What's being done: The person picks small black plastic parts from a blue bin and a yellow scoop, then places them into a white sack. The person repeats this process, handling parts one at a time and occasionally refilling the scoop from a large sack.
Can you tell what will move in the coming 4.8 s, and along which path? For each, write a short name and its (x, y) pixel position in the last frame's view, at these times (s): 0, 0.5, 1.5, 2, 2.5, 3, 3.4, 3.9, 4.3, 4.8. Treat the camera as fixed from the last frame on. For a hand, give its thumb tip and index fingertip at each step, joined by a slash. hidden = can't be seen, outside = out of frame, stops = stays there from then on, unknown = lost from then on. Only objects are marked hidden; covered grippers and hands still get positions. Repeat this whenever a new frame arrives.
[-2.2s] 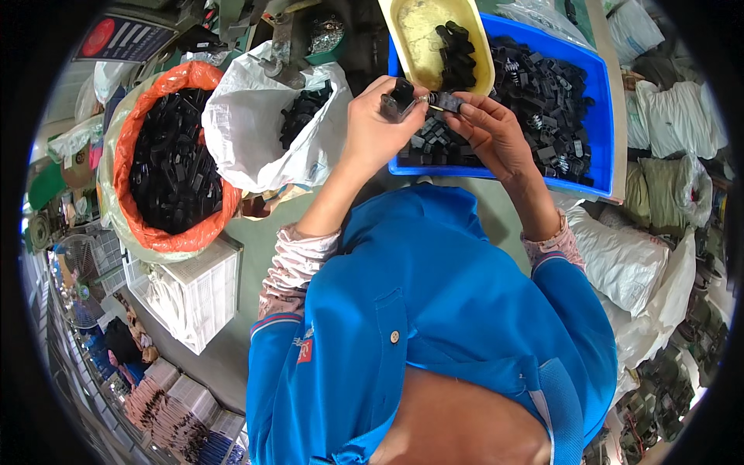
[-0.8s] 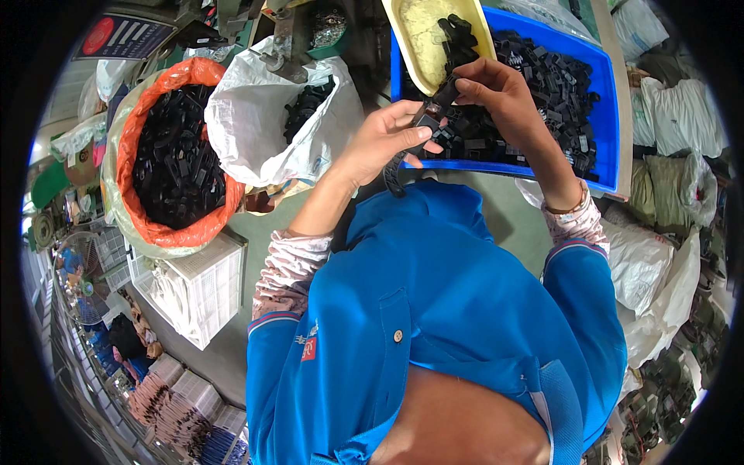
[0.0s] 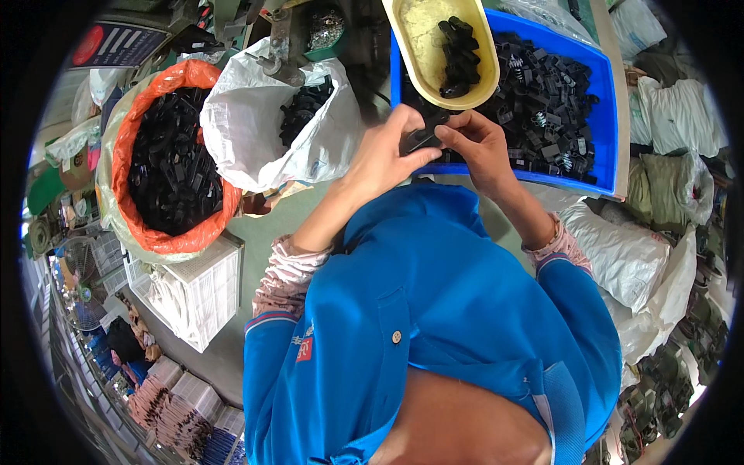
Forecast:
black curved plastic lever: (416, 137) (378, 125) (265, 100) (249, 76) (261, 67) (252, 72) (253, 62) hidden hidden hidden
black curved plastic lever: hidden hidden hidden hidden hidden hidden hidden hidden (178, 149) (328, 133)
black plastic connector piece: hidden hidden (301, 68) (285, 56) (296, 46) (283, 50) (262, 38) hidden hidden hidden
left hand: (434, 147)/(418, 130) (391, 130)/(374, 134) (274, 109)/(263, 109) (250, 88)/(249, 67) (263, 77)/(263, 61) (255, 83)/(255, 73) (257, 84)/(246, 71) (205, 155)/(195, 147) (157, 147)/(165, 127) (348, 109)/(348, 104)
right hand: (440, 132)/(443, 131) (450, 93)/(441, 89) (305, 78)/(297, 64) (286, 67)/(278, 53) (293, 56)/(294, 48) (346, 40)/(337, 29) (365, 31)/(355, 16) (313, 34)/(313, 33) (269, 50)/(275, 49) (503, 113)/(511, 106)

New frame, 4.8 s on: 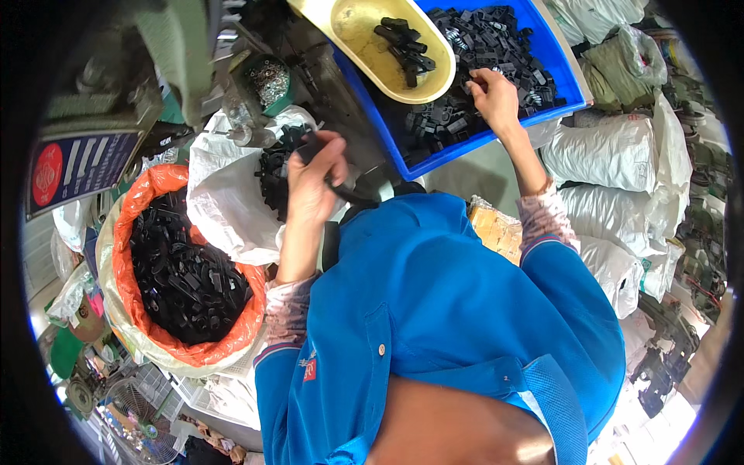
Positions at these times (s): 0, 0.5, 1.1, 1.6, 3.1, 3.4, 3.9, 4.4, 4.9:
black curved plastic lever: (329, 174) (423, 152) (419, 149) (400, 117) (361, 123) (352, 126) (394, 157) (396, 158) (398, 138)
small black plastic block: hidden hidden hidden hidden (403, 110) (398, 104) (406, 92) (406, 113) (409, 119)
small metal spring: hidden hidden hidden (471, 68) (385, 116) hidden hidden hidden hidden
left hand: (337, 144)/(334, 139) (449, 125)/(437, 114) (436, 131)/(427, 112) (434, 122)/(420, 106) (389, 122)/(376, 117) (378, 119)/(368, 109) (408, 138)/(401, 117) (410, 141)/(401, 125) (415, 141)/(393, 131)
right hand: (464, 83)/(467, 74) (473, 123)/(460, 108) (443, 64)/(446, 67) (475, 65)/(470, 65) (419, 105)/(404, 100) (417, 91)/(397, 87) (420, 80)/(406, 75) (415, 106)/(409, 100) (416, 118)/(420, 121)

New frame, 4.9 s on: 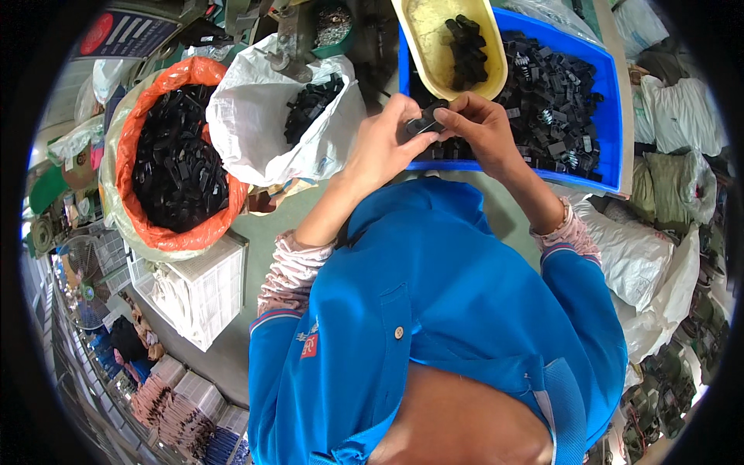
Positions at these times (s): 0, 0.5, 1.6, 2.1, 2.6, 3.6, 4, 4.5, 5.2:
black curved plastic lever: (415, 127) (385, 115) (281, 96) (256, 70) (263, 66) (265, 62) hidden hidden hidden
black plastic connector piece: hidden hidden (312, 65) (287, 50) (303, 45) (281, 47) hidden hidden hidden
left hand: (429, 137)/(413, 118) (392, 124)/(375, 127) (292, 101)/(277, 105) (262, 79)/(257, 59) (265, 73)/(261, 62) (269, 78)/(261, 70) (211, 142)/(192, 133) (133, 204)/(135, 208) (245, 126)/(250, 129)
right hand: (440, 115)/(444, 121) (457, 42)/(458, 33) (314, 74)/(310, 60) (293, 61)/(286, 42) (304, 55)/(302, 38) (360, 30)/(355, 20) (350, 20)/(352, 15) (302, 33)/(303, 33) (298, 60)/(301, 50)

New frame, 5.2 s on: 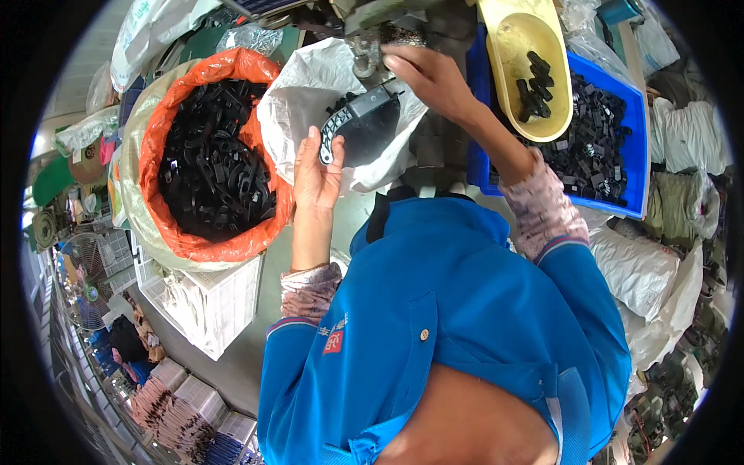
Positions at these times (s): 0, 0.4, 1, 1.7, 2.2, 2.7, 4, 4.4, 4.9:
black curved plastic lever: (352, 113) (472, 157) (516, 170) (555, 147) (548, 142) (541, 138) (554, 162) (545, 141) (527, 139)
small metal spring: hidden hidden hidden (576, 166) (569, 160) (563, 156) hidden (569, 151) (555, 142)
left hand: (313, 131)/(317, 134) (445, 168)/(447, 149) (538, 183)/(538, 172) (576, 163)/(573, 156) (569, 152)/(567, 152) (564, 147)/(559, 147) (568, 166)/(559, 159) (566, 150)/(565, 147) (550, 146)/(550, 134)
right hand: (390, 70)/(388, 59) (509, 156)/(502, 144) (584, 161)/(584, 150) (582, 172)/(578, 163) (575, 162)/(569, 158) (574, 161)/(570, 154) (574, 168)/(566, 162) (593, 146)/(597, 137) (606, 164)/(611, 159)

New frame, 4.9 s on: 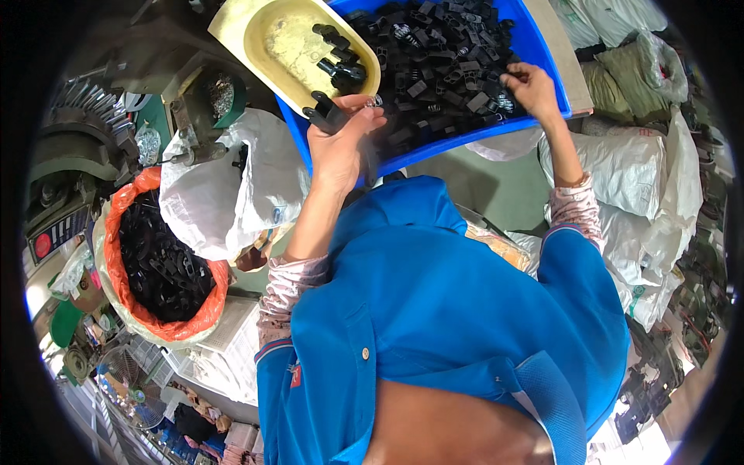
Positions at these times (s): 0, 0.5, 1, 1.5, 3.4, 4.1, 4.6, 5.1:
black curved plastic lever: (337, 122) (319, 124) (275, 153) (260, 155) (310, 183) (308, 173) (290, 170) (233, 183)
small black plastic block: hidden (432, 81) (309, 124) (300, 125) (306, 129) (305, 142) hidden hidden
small metal spring: (375, 101) (359, 102) (293, 133) hidden hidden hidden hidden hidden
left hand: (369, 110)/(366, 97) (354, 110)/(351, 96) (295, 141)/(286, 134) (283, 142)/(289, 139) (310, 173)/(310, 146) (312, 162)/(307, 145) (300, 175)/(286, 176) (244, 184)/(237, 199)
right hand: (502, 74)/(508, 65) (440, 89)/(429, 77) (325, 124)/(314, 115) (309, 126)/(293, 117) (304, 120)/(301, 114) (311, 144)/(312, 141) (309, 97)/(313, 91) (288, 62)/(287, 64)

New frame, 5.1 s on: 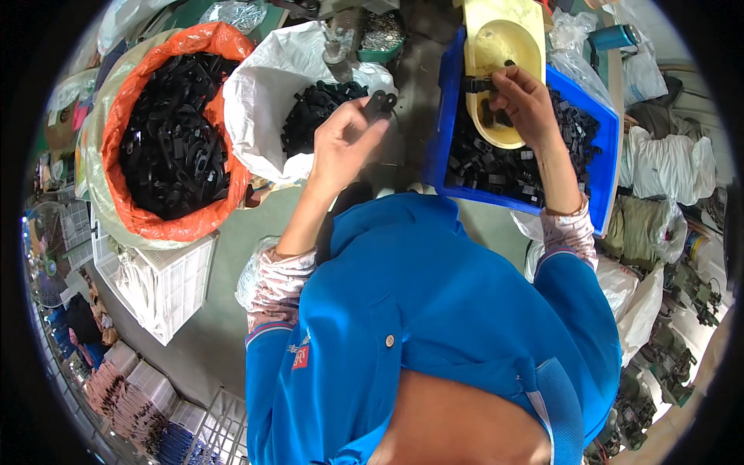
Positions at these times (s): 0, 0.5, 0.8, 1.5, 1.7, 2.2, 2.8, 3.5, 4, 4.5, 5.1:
black curved plastic lever: (370, 116) (338, 101) (327, 90) (323, 50) (326, 48) (311, 48) hidden hidden hidden hidden hidden
black curved plastic lever: hidden hidden hidden hidden hidden hidden hidden hidden (302, 135) (442, 178) (467, 195)
black plastic connector piece: (480, 84) (390, 78) (380, 71) (361, 42) (365, 44) (355, 40) hidden hidden hidden hidden hidden
small black plastic block: hidden hidden hidden hidden hidden hidden hidden hidden hidden (512, 180) (488, 191)
left hand: (381, 126)/(361, 133) (349, 111)/(330, 114) (332, 101)/(322, 96) (326, 61)/(324, 43) (326, 60)/(325, 41) (309, 62)/(311, 49) (221, 122)/(215, 114) (169, 167)/(170, 155) (293, 135)/(289, 102) (465, 166)/(463, 161) (491, 171)/(486, 172)
right hand: (499, 76)/(490, 73) (398, 84)/(396, 68) (375, 82)/(374, 65) (360, 52)/(360, 37) (361, 51)/(363, 39) (388, 35)/(389, 29) (409, 35)/(407, 24) (342, 34)/(343, 37) (357, 120)/(359, 105) (511, 184)/(516, 171) (533, 184)/(535, 176)

